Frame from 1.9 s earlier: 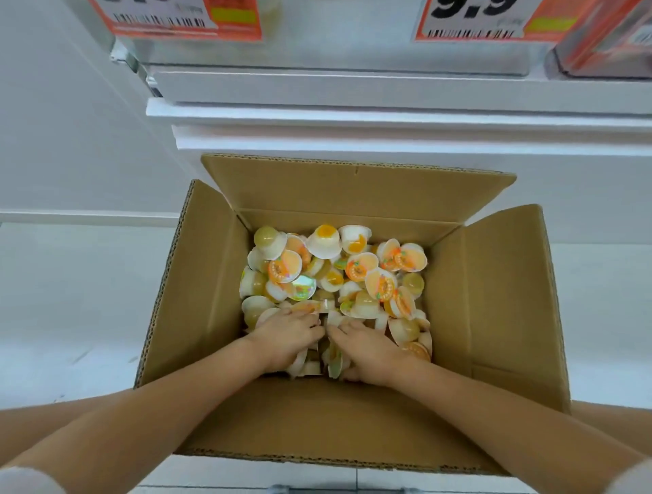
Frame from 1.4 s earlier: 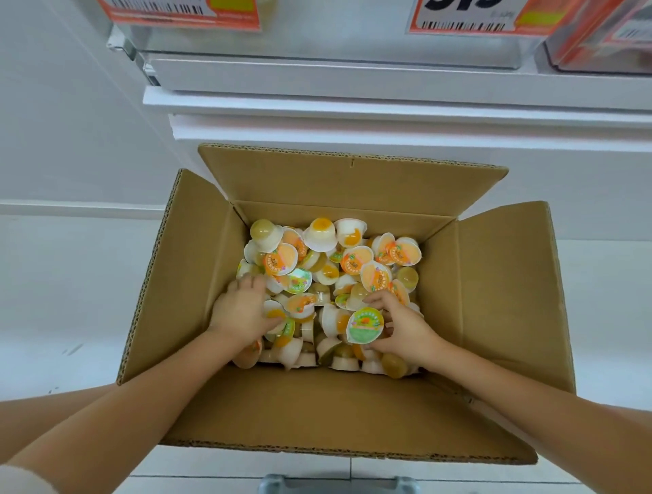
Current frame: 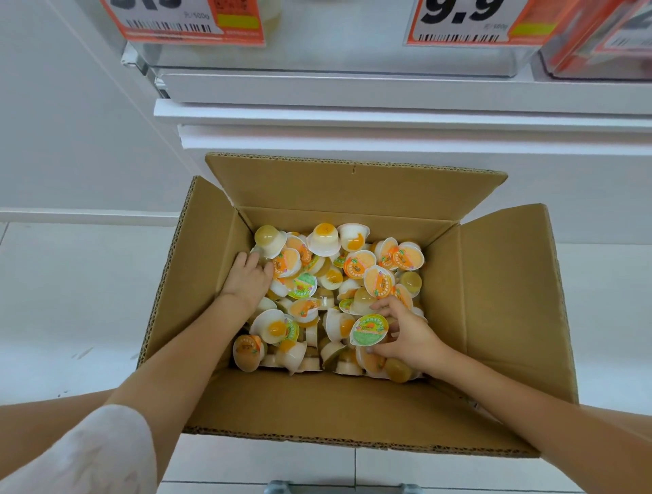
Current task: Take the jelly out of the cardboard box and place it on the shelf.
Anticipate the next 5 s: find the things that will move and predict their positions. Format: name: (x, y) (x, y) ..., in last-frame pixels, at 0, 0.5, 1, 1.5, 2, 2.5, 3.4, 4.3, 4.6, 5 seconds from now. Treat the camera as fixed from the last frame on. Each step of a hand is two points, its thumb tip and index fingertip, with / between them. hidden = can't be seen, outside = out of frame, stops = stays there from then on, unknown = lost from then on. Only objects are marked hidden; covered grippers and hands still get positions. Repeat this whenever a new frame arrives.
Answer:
green-lidded jelly cup: (369, 330) (386, 225) (389, 69) outside outside outside stops
green-lidded jelly cup: hidden (314, 213) (317, 142) outside outside (335, 23) stops
left hand: (257, 280)/(266, 262) (306, 192)/(340, 198) (336, 41)/(383, 83) outside/(335, 4) outside/(179, 6) outside (286, 184)/(290, 181) (263, 274)/(272, 281) (275, 277)/(281, 281) (284, 276)/(289, 281)
right hand: (363, 351)/(369, 309) (379, 266)/(397, 191) (366, 131)/outside outside outside (335, 16)/outside (418, 188)/(404, 167) (334, 296)/(313, 280) (308, 296)/(317, 282) (309, 295)/(334, 288)

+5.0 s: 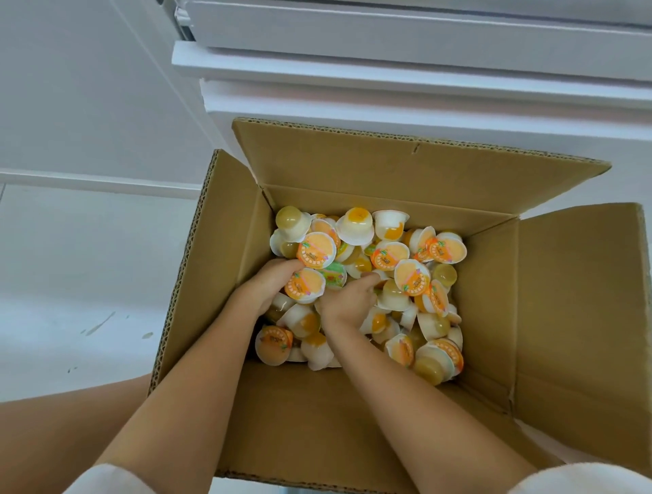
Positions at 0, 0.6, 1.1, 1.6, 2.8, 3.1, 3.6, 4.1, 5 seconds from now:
green-lidded jelly cup: hidden hidden (315, 236) (405, 180) (315, 308) stops
green-lidded jelly cup: hidden hidden (364, 251) (488, 166) (349, 343) stops
orange-lidded jelly cup: (412, 277) (412, 277) (412, 277) (412, 277) (411, 263) (474, 183) hidden hidden outside
orange-lidded jelly cup: hidden hidden hidden hidden hidden (399, 179) hidden hidden outside
left hand: (308, 264)/(313, 269) (279, 246)/(289, 248) (312, 216)/(327, 219) (445, 123)/(447, 153) (324, 251)/(315, 256) (415, 116)/(447, 163) unknown
right hand: (334, 285)/(361, 278) (337, 274)/(339, 271) (384, 232)/(395, 247) (495, 122)/(477, 125) (391, 285)/(406, 251) (426, 244)/(433, 124) unknown

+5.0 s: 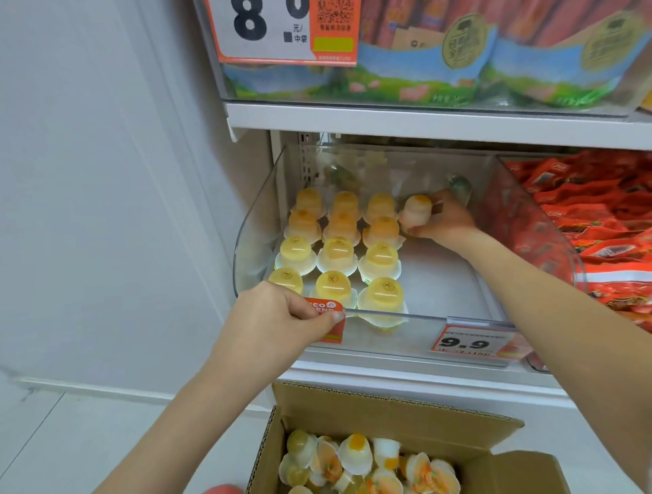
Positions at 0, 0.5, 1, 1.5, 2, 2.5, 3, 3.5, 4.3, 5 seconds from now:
orange-lidded jelly cup: outside outside outside outside outside outside outside (461, 226) (421, 232) (421, 233)
orange-lidded jelly cup: (356, 453) (356, 453) (356, 453) (361, 448) (414, 472) outside (367, 450) (440, 247) (430, 255) (423, 261)
left hand: (345, 307)/(331, 333) (365, 401)/(360, 398) outside (374, 453)/(347, 437) (415, 439)/(429, 462) (461, 474)/(473, 470) (407, 426)/(416, 426) (370, 336)/(359, 343) (368, 327)/(363, 332) (355, 476)/(362, 468)
right hand: (403, 228)/(423, 203) (484, 361)/(467, 348) outside outside/(428, 487) outside/(452, 464) outside/(456, 464) outside/(381, 404) (426, 256)/(457, 220) (410, 262)/(428, 223) (454, 476)/(432, 455)

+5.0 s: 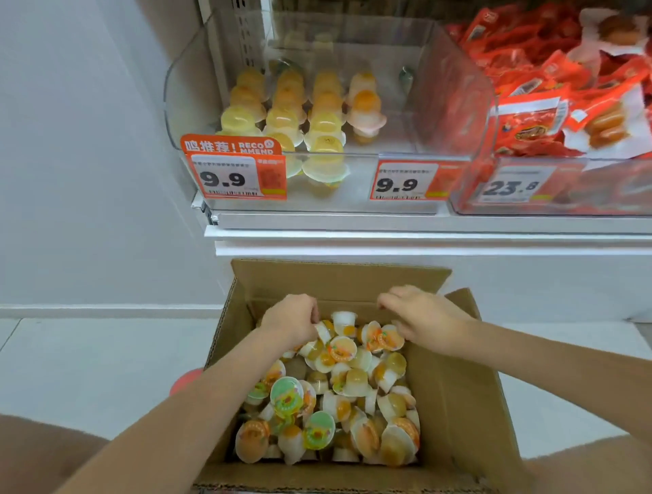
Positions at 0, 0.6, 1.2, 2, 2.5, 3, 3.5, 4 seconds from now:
orange-lidded jelly cup: (391, 337) (393, 333) (396, 329) (403, 232) (381, 223) (389, 123) (369, 131) (371, 130)
orange-lidded jelly cup: (342, 349) (341, 341) (339, 333) (358, 244) (333, 238) (344, 207) (354, 178) (364, 152)
left hand: (313, 327)/(319, 322) (342, 352)/(351, 330) (346, 331)/(343, 317) (382, 226)/(392, 222) (365, 204)/(376, 217) (332, 199)/(311, 202) (330, 214)/(311, 201) (308, 273)/(299, 259)
right hand: (394, 312)/(377, 302) (404, 370)/(396, 345) (386, 347)/(403, 321) (381, 263)/(376, 201) (349, 259)/(347, 197) (377, 150)/(398, 129) (363, 157)/(369, 121) (396, 125)/(398, 113)

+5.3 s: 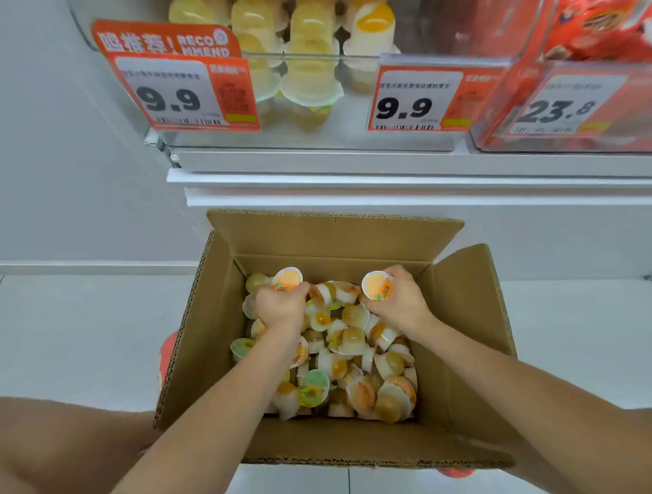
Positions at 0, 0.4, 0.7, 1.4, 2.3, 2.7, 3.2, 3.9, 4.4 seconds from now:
orange-lidded jelly cup: (378, 286) (401, 184) (372, 134) (403, 83) (378, 70) (373, 71) (375, 65) stops
orange-lidded jelly cup: (287, 279) (314, 199) (297, 152) (330, 133) (369, 107) (364, 109) (362, 110) hidden hidden
orange-lidded jelly cup: hidden hidden hidden hidden hidden hidden (312, 300) (318, 294) (329, 297)
left hand: (303, 282)/(287, 291) (344, 230)/(316, 184) (339, 196)/(342, 131) (352, 86)/(395, 97) (274, 128)/(267, 119) (276, 135)/(268, 122) (291, 291)/(294, 270) (267, 320)/(274, 292) (278, 299)/(289, 274)
right hand: (365, 301)/(378, 277) (375, 208)/(404, 158) (372, 187)/(352, 70) (358, 177)/(323, 48) (379, 82)/(346, 68) (386, 92)/(339, 65) (367, 257)/(340, 255) (324, 305)/(314, 278) (326, 309)/(328, 282)

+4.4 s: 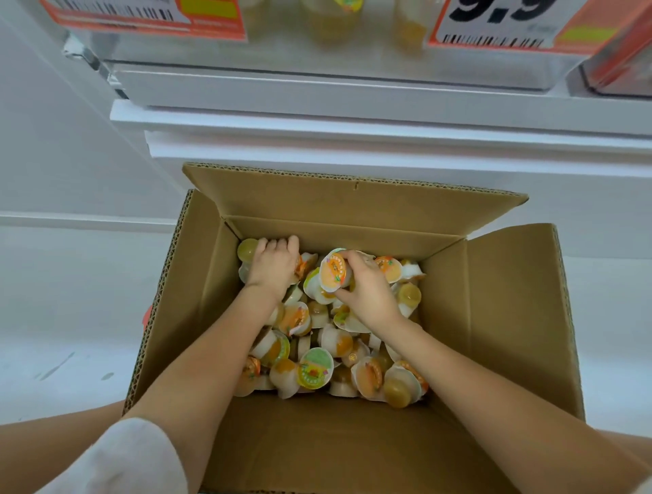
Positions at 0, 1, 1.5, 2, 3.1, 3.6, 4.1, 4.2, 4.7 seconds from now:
orange-lidded jelly cup: (335, 272) (552, 171) (537, 111) (569, 29) outside outside outside outside outside
orange-lidded jelly cup: (291, 256) hidden (426, 138) hidden outside outside outside outside outside

